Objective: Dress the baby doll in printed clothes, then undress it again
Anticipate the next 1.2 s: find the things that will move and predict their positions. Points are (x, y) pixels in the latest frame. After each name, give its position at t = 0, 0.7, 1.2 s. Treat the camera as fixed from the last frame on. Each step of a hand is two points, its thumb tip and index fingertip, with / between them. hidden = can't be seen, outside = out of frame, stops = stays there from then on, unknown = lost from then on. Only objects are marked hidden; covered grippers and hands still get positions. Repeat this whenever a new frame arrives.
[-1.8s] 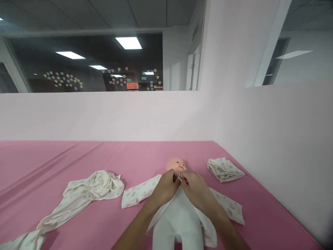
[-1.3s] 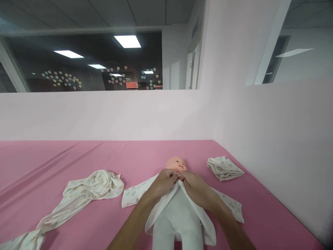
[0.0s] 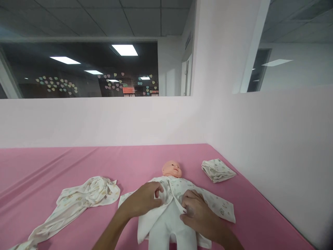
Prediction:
printed baby shirt: (172, 190) (174, 193) (174, 197)
left hand: (161, 201)/(163, 196) (162, 210)/(166, 214) (167, 217)/(173, 225)
right hand: (188, 215)/(190, 214) (187, 215)/(183, 216) (182, 217)/(178, 213)

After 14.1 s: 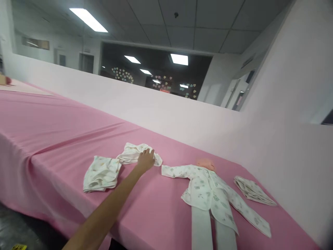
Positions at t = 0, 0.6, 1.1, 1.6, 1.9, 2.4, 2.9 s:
printed baby pants: (253, 191) (253, 191) (251, 183) (249, 175) (230, 163) (236, 185) (171, 214)

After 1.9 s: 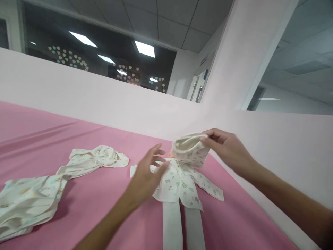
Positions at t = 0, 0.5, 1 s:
printed baby pants: (190, 150) (191, 177) outside
left hand: (164, 159)/(156, 143) (186, 160)/(186, 146) (131, 160)/(136, 180)
right hand: (203, 135)/(200, 136) (209, 152)/(198, 150) (238, 206)/(226, 191)

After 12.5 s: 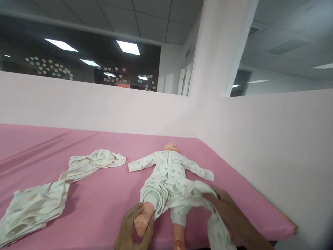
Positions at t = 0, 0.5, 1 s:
printed baby pants: (180, 194) (179, 192) (185, 201)
right hand: (201, 191)/(197, 190) (203, 205)/(198, 198) unknown

